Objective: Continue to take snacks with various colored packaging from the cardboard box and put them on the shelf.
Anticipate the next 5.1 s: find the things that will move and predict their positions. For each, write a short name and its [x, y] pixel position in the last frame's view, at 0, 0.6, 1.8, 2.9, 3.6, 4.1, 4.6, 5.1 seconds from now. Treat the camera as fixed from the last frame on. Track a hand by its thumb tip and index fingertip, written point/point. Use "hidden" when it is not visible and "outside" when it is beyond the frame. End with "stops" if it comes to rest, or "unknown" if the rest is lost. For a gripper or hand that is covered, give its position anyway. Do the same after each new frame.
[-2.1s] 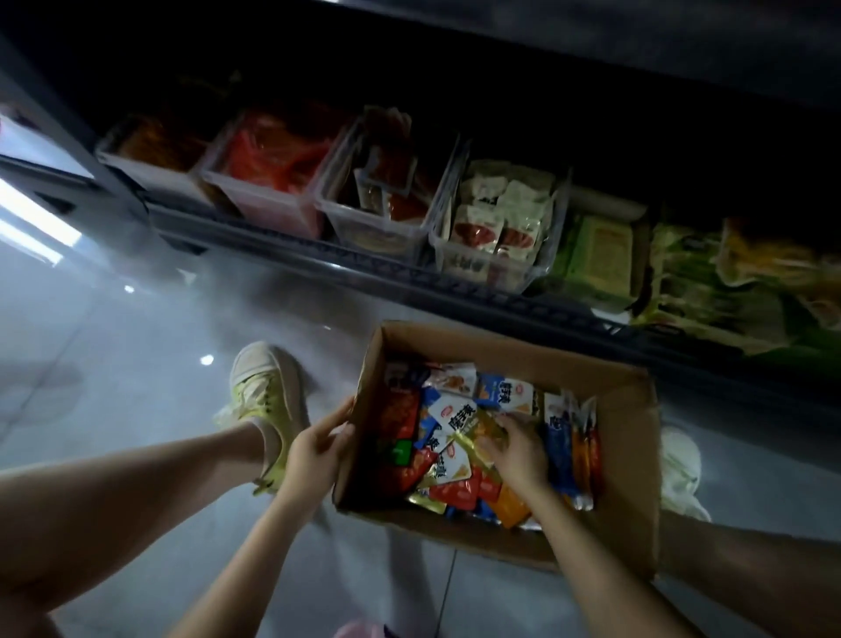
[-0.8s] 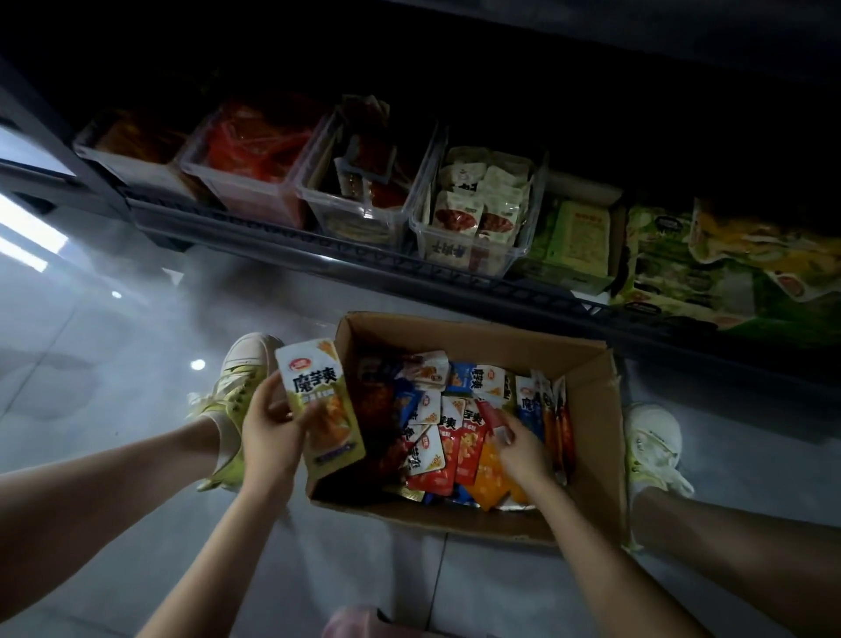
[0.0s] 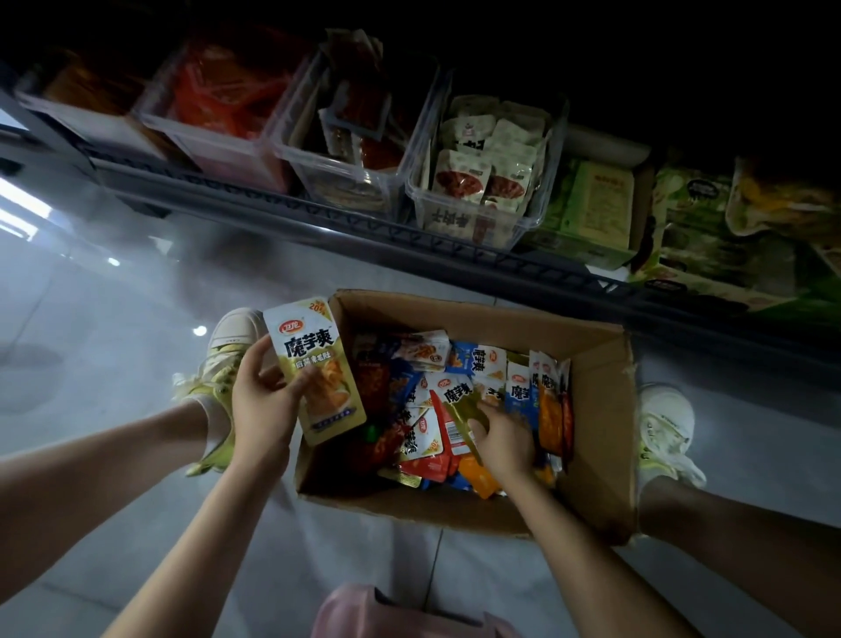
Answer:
gold and white snack packet: [315, 370] [354, 392] [322, 379] [452, 288] outside hidden hidden hidden
gold and white snack packet: [461, 409] [476, 404] [283, 370] [404, 264] outside hidden hidden hidden
red and white snack packet: [440, 421] [440, 421] [466, 407] [505, 306] outside hidden outside outside
left hand: [316, 367]/[288, 333] [353, 382]/[345, 372] [310, 378]/[302, 362] [460, 312]/[440, 268] outside unknown
right hand: [472, 415]/[481, 396] [469, 409]/[476, 391] [470, 425]/[495, 405] [493, 423]/[467, 366] outside unknown

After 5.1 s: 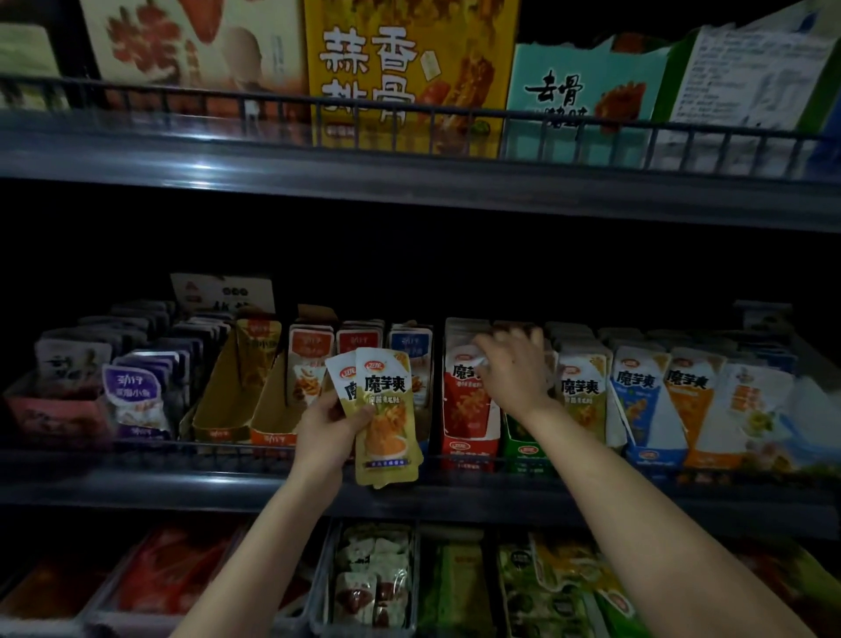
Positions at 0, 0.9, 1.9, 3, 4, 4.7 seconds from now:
gold and white snack packet: [386, 414] [527, 498] [599, 413] [586, 400] [592, 410] [592, 410]
left hand: [371, 404]/[371, 391] [503, 484]/[510, 423] [503, 437]/[457, 401] [485, 432]/[441, 400] outside outside
right hand: [493, 375]/[481, 355] [549, 464]/[552, 427] [605, 404]/[606, 382] [588, 403]/[617, 367] outside outside

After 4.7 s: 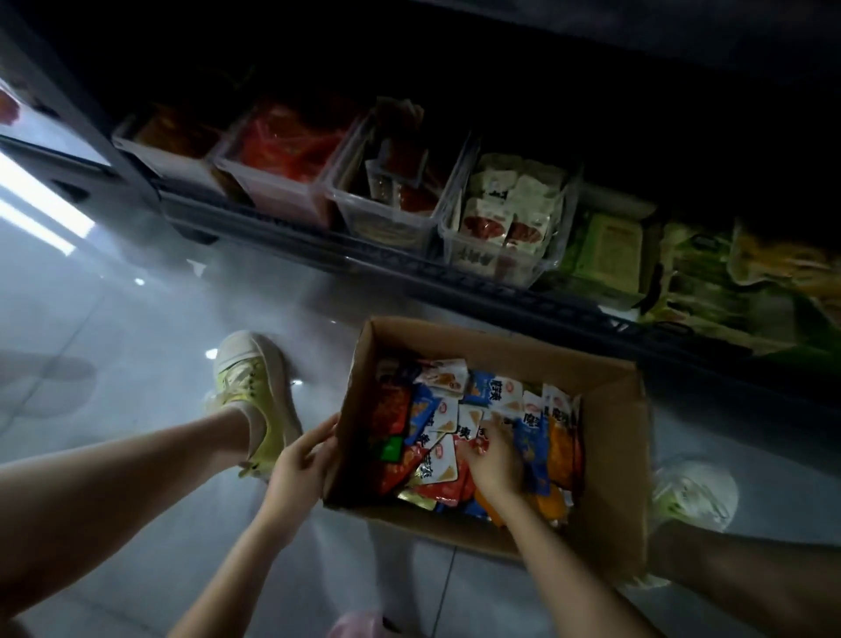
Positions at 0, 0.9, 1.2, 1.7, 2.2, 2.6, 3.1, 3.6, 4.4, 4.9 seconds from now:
pair of red and white snack packets: [456, 467] [506, 453] [468, 449] [298, 431] [294, 428] [345, 405] [464, 316] [751, 189] outside outside
red and white snack packet: [389, 405] [389, 405] [389, 405] [389, 405] [389, 408] [485, 433] [557, 384] outside outside outside
left hand: [335, 441]/[345, 416] [335, 430]/[329, 400] [461, 446]/[440, 397] [281, 427]/[263, 404] [276, 420]/[273, 402] [324, 406]/[324, 383] [472, 305]/[462, 301] outside/[826, 79] outside outside
right hand: [461, 440]/[480, 421] [512, 429]/[524, 425] [469, 427]/[473, 412] [439, 435]/[444, 422] [392, 425]/[404, 416] [500, 430]/[502, 410] [592, 402]/[586, 389] outside outside outside

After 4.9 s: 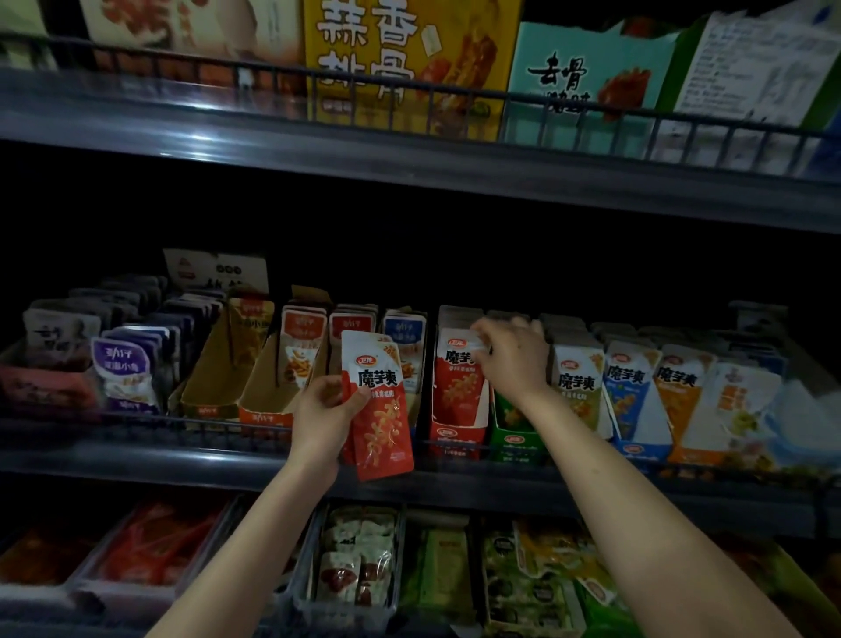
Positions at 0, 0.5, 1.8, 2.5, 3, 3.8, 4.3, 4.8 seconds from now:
pair of red and white snack packets: [376, 405] [393, 404] [462, 396] [459, 379] [460, 380] [459, 372] stops
red and white snack packet: [459, 376] [459, 379] [458, 350] hidden hidden hidden hidden hidden
left hand: [367, 383]/[354, 377] [384, 385]/[372, 382] [379, 424]/[361, 412] [379, 421]/[361, 416] [379, 415]/[359, 405] outside outside outside
right hand: [479, 356]/[475, 336] [467, 344]/[480, 320] [467, 382]/[466, 334] [487, 369]/[468, 330] [476, 372]/[474, 324] outside outside outside

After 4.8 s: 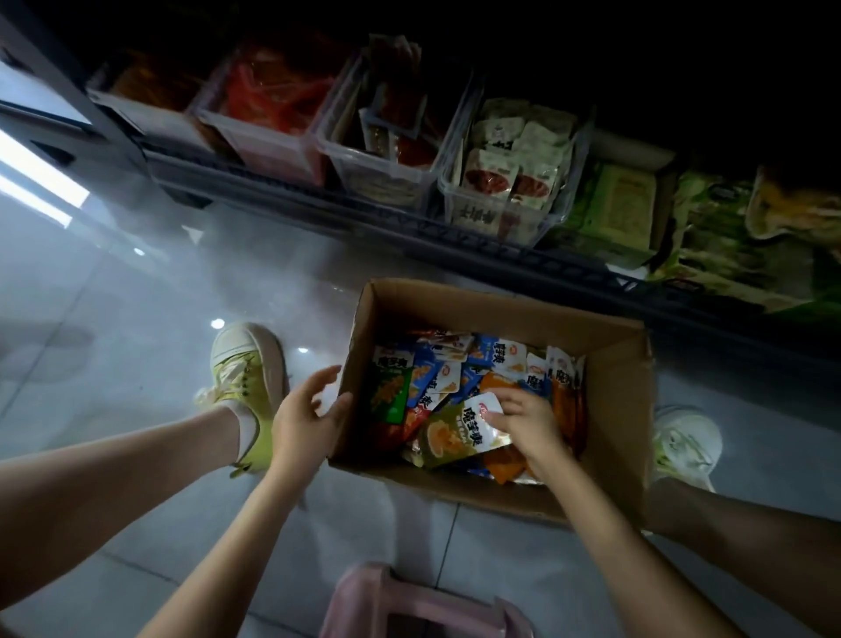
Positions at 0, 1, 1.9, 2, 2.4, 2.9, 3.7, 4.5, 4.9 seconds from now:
gold and white snack packet: [463, 430] [297, 374] [380, 373] [396, 367] [592, 286] outside hidden hidden hidden
pair of red and white snack packets: [410, 420] [405, 428] [547, 412] [572, 404] [695, 355] hidden hidden hidden hidden
left hand: [351, 392]/[345, 368] [296, 362]/[281, 350] [373, 355]/[370, 343] [389, 345]/[386, 331] [584, 254]/[569, 223] outside unknown
right hand: [483, 416]/[483, 394] [425, 414]/[453, 396] [571, 379]/[560, 379] [602, 364]/[587, 366] [743, 249]/[716, 254] outside unknown

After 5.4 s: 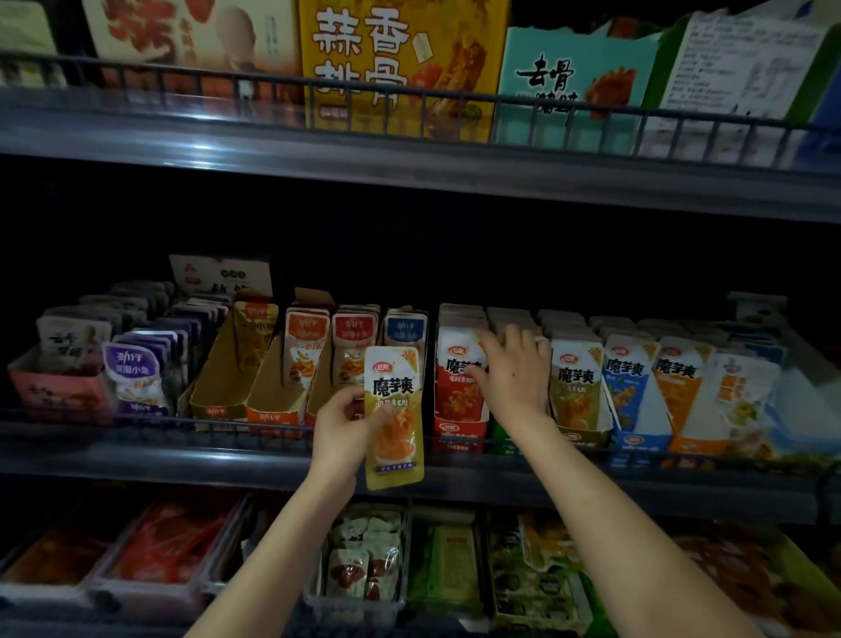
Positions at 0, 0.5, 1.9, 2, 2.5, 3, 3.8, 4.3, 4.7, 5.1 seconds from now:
gold and white snack packet: [393, 416] [479, 448] [532, 387] [556, 389] [585, 390] [580, 388] [584, 413] hidden hidden hidden
left hand: [391, 403]/[381, 390] [476, 432]/[471, 415] [434, 394]/[412, 373] [444, 377]/[420, 355] [450, 411]/[427, 379] [449, 412]/[428, 381] outside/[321, 624] outside outside outside
right hand: [472, 371]/[488, 334] [486, 413]/[511, 373] [551, 371]/[552, 362] [576, 372]/[579, 363] [595, 386]/[598, 366] [584, 395]/[596, 358] [510, 603]/[509, 599] outside outside outside

